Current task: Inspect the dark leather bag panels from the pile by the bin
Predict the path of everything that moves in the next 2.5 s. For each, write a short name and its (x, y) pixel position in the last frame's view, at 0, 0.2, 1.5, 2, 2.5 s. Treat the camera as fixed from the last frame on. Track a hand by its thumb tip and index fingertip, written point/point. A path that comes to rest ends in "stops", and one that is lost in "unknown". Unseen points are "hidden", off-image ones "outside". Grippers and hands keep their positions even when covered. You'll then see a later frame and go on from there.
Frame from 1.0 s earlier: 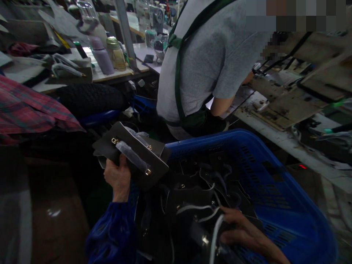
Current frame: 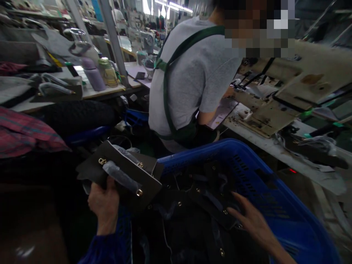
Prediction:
right hand: (214, 205)/(217, 188) (169, 196)/(174, 176) unknown

